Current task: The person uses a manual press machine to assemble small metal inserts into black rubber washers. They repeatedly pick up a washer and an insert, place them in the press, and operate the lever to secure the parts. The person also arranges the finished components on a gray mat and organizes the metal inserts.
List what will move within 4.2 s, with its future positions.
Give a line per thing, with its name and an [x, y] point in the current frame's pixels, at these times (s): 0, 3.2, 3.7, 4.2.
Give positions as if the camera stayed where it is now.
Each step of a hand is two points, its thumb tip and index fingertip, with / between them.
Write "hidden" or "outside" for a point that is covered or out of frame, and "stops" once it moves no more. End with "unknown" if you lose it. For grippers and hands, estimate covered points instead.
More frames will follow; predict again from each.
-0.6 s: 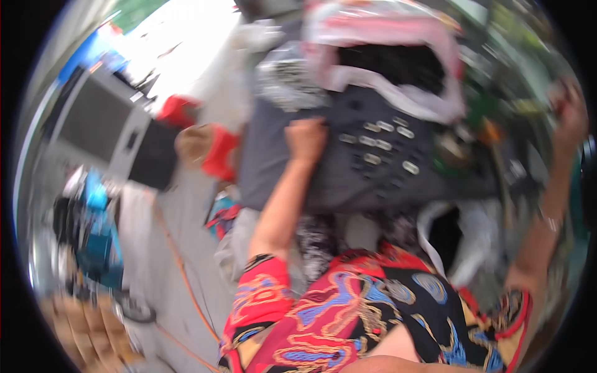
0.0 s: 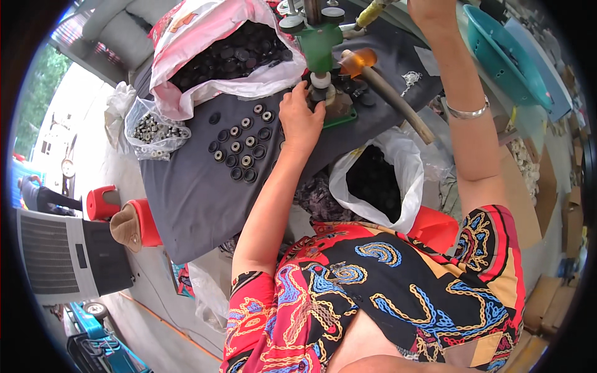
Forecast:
left hand: [321, 105]/[305, 83] [224, 163]/[222, 149] stops

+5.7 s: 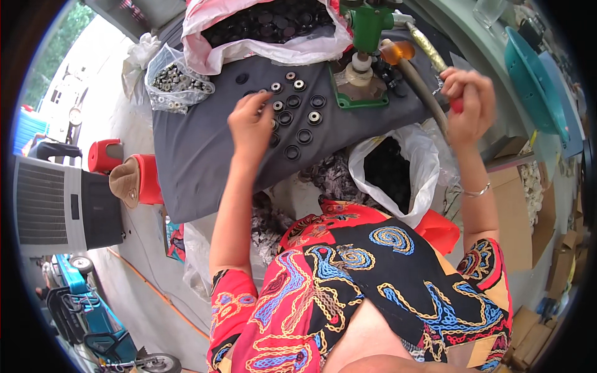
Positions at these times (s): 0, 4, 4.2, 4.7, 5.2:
press lever with red grip: [429, 54] [436, 5] [426, 8] [425, 9] [434, 55]
black washer with metal insert: hidden hidden [291, 107] [352, 73] [353, 75]
left hand: [271, 106]/[273, 96] [270, 129]/[270, 116] [297, 109]/[295, 95] [357, 79]/[344, 54] [359, 79]/[345, 51]
right hand: [468, 80]/[457, 74] outside outside outside [473, 90]/[462, 83]

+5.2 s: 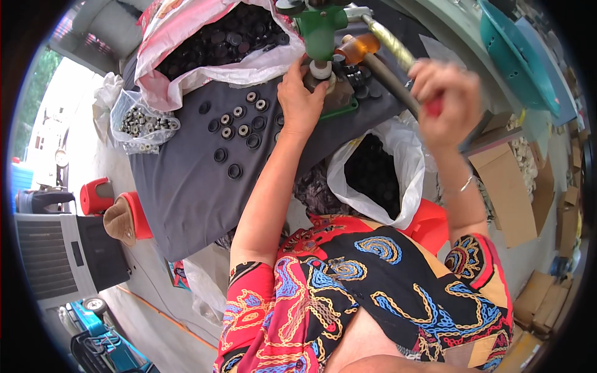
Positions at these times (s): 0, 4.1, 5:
press lever with red grip: [396, 51] hidden [377, 1]
black washer with metal insert: [227, 132] hidden [311, 80]
black rubber washer: [235, 171] hidden [311, 78]
left hand: [323, 85]/[303, 59] [240, 138]/[236, 128] [323, 81]/[304, 59]

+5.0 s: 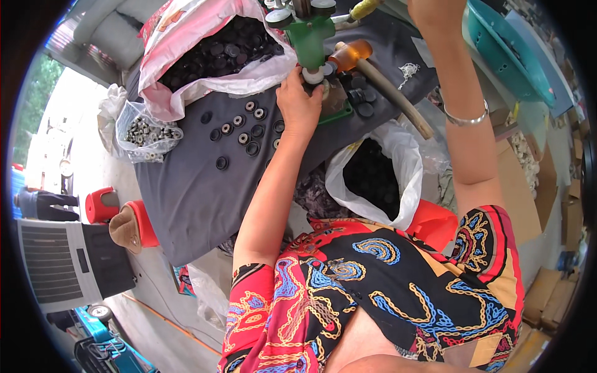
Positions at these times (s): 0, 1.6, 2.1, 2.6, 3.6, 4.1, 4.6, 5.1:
press lever with red grip: [366, 7] [346, 5] hidden hidden [375, 7] [376, 8] stops
black washer with metal insert: [243, 138] [243, 138] [243, 138] [245, 136] [247, 133] [246, 134] [247, 134] [268, 118]
black rubber washer: [222, 163] hidden hidden hidden hidden hidden hidden [267, 116]
left hand: [322, 87]/[303, 67] [229, 164]/[227, 149] [243, 146]/[238, 139] [228, 149]/[218, 138] [251, 141]/[249, 125] [248, 141]/[250, 124] [249, 142]/[252, 126] [277, 122]/[264, 102]

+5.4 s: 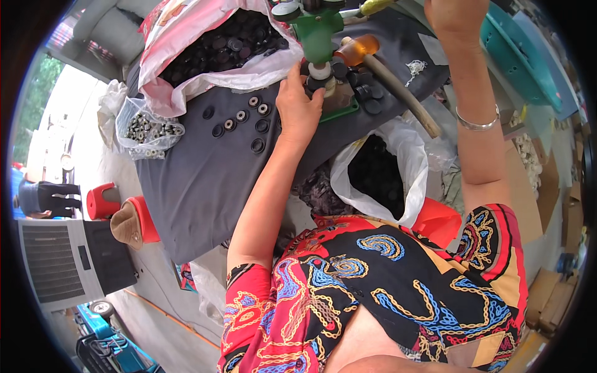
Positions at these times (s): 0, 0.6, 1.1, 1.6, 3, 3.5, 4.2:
press lever with red grip: [375, 6] [387, 45] [383, 33] [379, 3] stops
black rubber washer: [218, 131] [218, 131] [215, 133] [207, 139] [217, 164] [230, 124] [230, 128]
left hand: [320, 91]/[299, 62] [321, 86]/[297, 59] [221, 133]/[218, 120] [218, 142]/[213, 130] [221, 166]/[216, 158] [233, 127]/[230, 117] [237, 129]/[232, 119]
right hand: outside [435, 69]/[425, 66] [444, 30]/[424, 25] outside outside outside outside

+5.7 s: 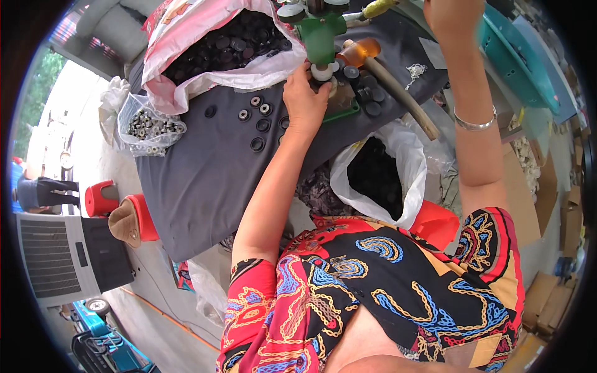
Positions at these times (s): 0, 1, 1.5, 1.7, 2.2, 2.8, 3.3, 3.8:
press lever with red grip: [378, 7] hidden hidden [383, 6] [379, 5] [383, 7] [384, 10] [387, 62]
black rubber washer: [211, 111] hidden hidden [219, 128] [244, 118] [298, 97] [316, 83] hidden
black washer with metal insert: [243, 115] [243, 115] [243, 115] [243, 115] [268, 105] [302, 94] [319, 85] hidden
left hand: [327, 85]/[307, 63] [229, 109]/[230, 105] [222, 134]/[219, 129] [222, 132]/[220, 124] [247, 119]/[245, 110] [304, 102]/[296, 88] [325, 86]/[308, 69] [268, 106]/[266, 95]

